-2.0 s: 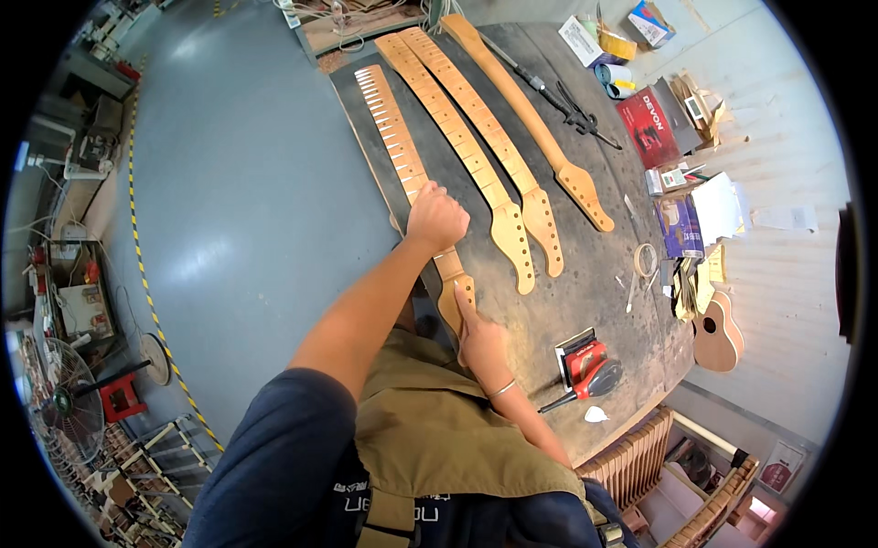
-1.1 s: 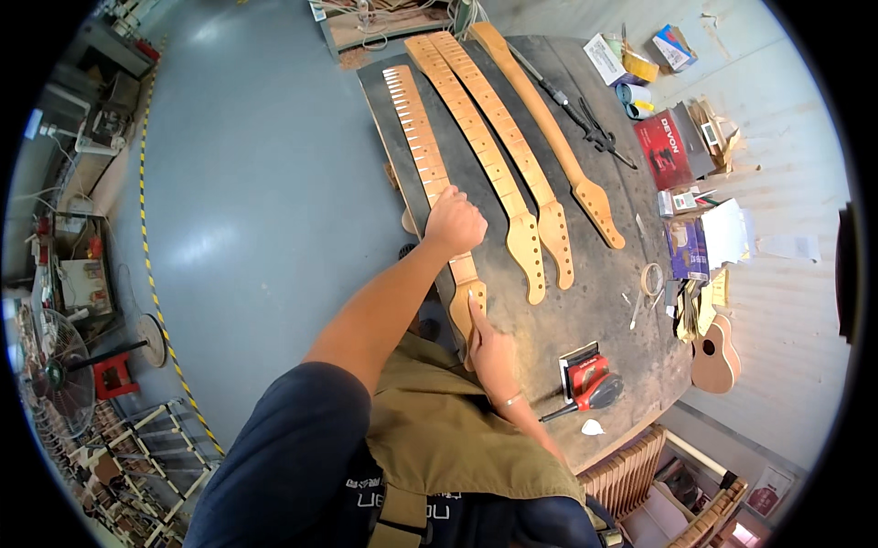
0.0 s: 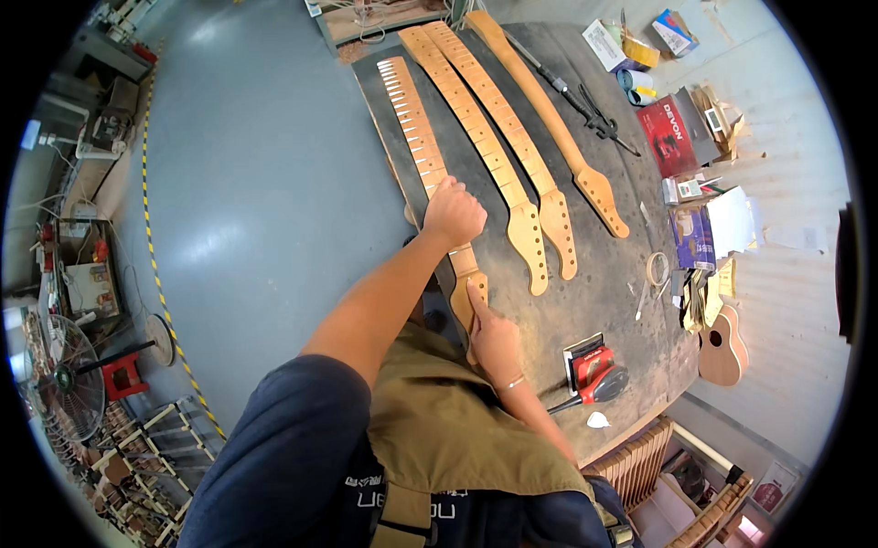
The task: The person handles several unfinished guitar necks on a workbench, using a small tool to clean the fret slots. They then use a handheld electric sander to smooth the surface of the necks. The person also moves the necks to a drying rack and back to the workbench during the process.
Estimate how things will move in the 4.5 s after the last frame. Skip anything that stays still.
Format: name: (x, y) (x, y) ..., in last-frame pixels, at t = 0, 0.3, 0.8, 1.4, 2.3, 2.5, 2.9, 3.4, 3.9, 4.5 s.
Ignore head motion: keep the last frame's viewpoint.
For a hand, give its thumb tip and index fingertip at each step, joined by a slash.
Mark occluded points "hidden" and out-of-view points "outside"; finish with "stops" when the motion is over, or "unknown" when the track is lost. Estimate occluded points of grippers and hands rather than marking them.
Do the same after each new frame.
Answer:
left hand: (478, 210)/(461, 218) (478, 208)/(460, 216) (478, 207)/(460, 214) (475, 209)/(456, 218) (469, 203)/(449, 210) stops
right hand: (480, 317)/(473, 284) (478, 319)/(472, 287) (479, 325)/(473, 292) (476, 319)/(470, 289) (462, 320)/(465, 285) stops

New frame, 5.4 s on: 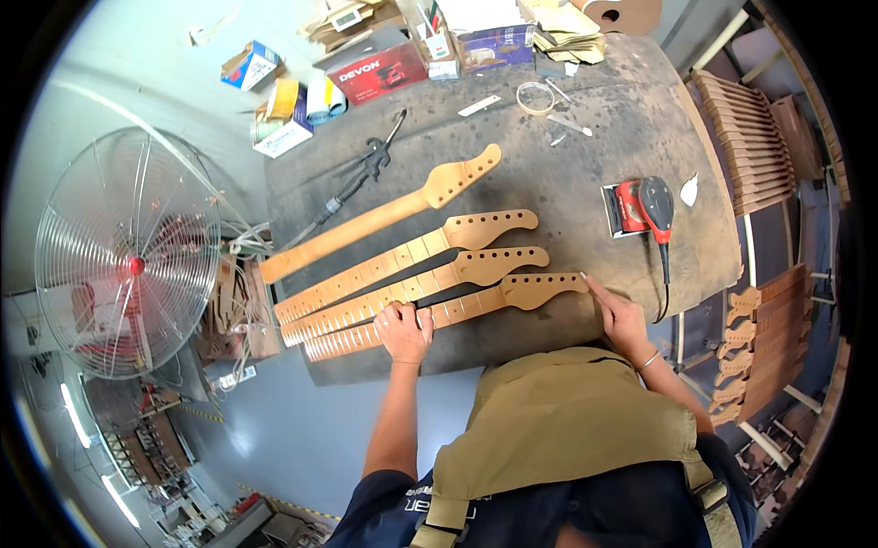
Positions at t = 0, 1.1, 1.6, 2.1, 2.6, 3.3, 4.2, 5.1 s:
fretted wooden guitar neck: (442, 315) (420, 278) stops
fretted wooden guitar neck: (388, 214) (376, 201) (376, 238) (454, 342) (437, 337) (437, 326) stops
small thin metal tool: (586, 277) (598, 289) (596, 280) (543, 305) (521, 324) (528, 319) (523, 322) (518, 321)
left hand: (426, 309)/(411, 308) (356, 220)/(355, 200) (343, 259)/(348, 242) (446, 351)/(451, 331) (449, 302)/(451, 316) (454, 294)/(463, 307) stops
right hand: (602, 301)/(589, 277) (605, 317)/(604, 293) (609, 308)/(605, 282) (579, 315)/(549, 304) (550, 325)/(519, 327) stops

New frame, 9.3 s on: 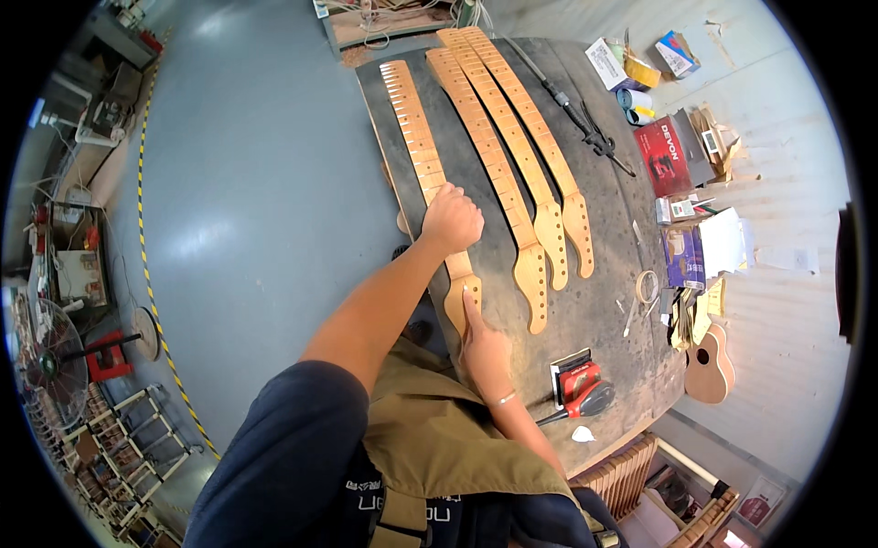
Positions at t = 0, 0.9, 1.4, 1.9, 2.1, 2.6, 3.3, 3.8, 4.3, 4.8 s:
right hand: (468, 323)/(466, 287) (471, 328)/(468, 294) (471, 319)/(468, 286) (470, 320)/(469, 289) (470, 321)/(467, 289) (468, 322)/(466, 285) (466, 317)/(467, 285) (471, 302)/(463, 287) (467, 302)/(460, 284) (466, 315)/(464, 289)

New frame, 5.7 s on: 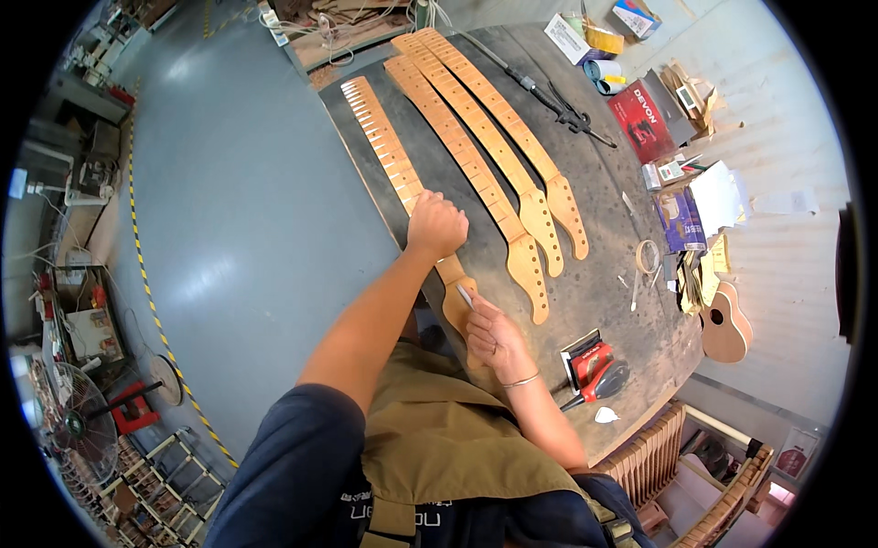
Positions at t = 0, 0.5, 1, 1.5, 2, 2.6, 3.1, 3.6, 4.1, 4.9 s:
small thin metal tool: (466, 297) (465, 297) (466, 295) (463, 299) (456, 301) (453, 300) (449, 294) (451, 306) (502, 310) (638, 281)
left hand: (462, 215)/(444, 224) (461, 215)/(443, 225) (457, 218)/(444, 226) (455, 214)/(438, 224) (451, 212)/(431, 223) (449, 212)/(429, 223) (446, 210)/(426, 224) (445, 209)/(425, 221) (445, 212)/(426, 222) (451, 252)/(437, 241)
right hand: (476, 299)/(462, 288) (483, 300)/(471, 288) (475, 322)/(465, 292) (469, 340)/(463, 291) (456, 328)/(456, 292) (448, 326)/(451, 292) (455, 326)/(449, 295) (456, 331)/(453, 297) (504, 336)/(512, 308) (618, 303)/(648, 293)

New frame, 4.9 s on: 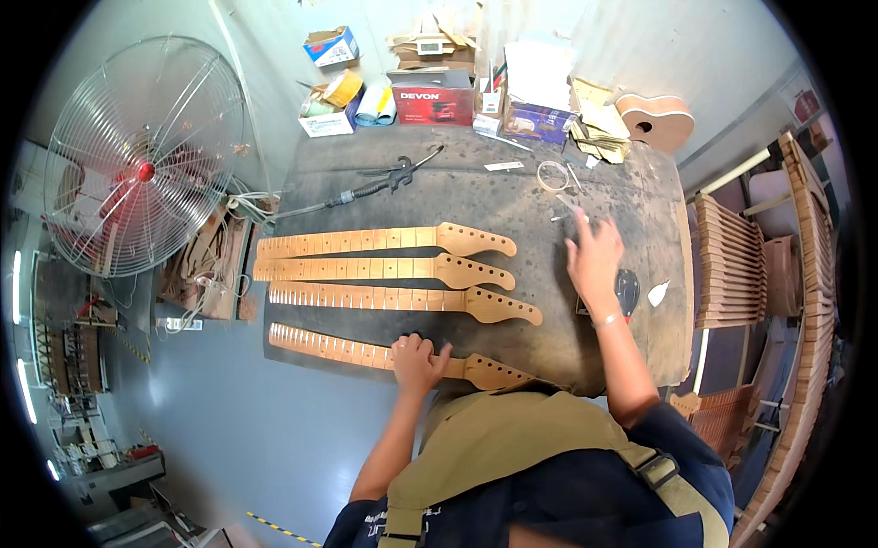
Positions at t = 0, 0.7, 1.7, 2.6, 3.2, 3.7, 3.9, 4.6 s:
fretted wooden guitar neck: (403, 360) (414, 328) (408, 293) stops
red and black electric sander: (613, 293) (628, 327) (555, 342) (550, 344) (557, 349) (552, 368) (583, 357) (549, 341)
worn sandpaper sheet: hidden (610, 308) (552, 312) (549, 315) (557, 320) (521, 360) (515, 349) (563, 305)
left hand: (444, 349)/(429, 352) (422, 343)/(404, 319) (551, 339)/(528, 317) (548, 349)/(519, 343) (555, 350)/(529, 315) (547, 324)/(550, 326) (522, 305)/(535, 321) (539, 341)/(524, 316)
right hand: (570, 243)/(580, 212) (651, 317)/(639, 312) (558, 360)/(575, 347) (560, 341)/(575, 341) (535, 383)/(583, 347) (561, 384)/(579, 354) (594, 364)/(608, 341) (576, 342)/(578, 344)

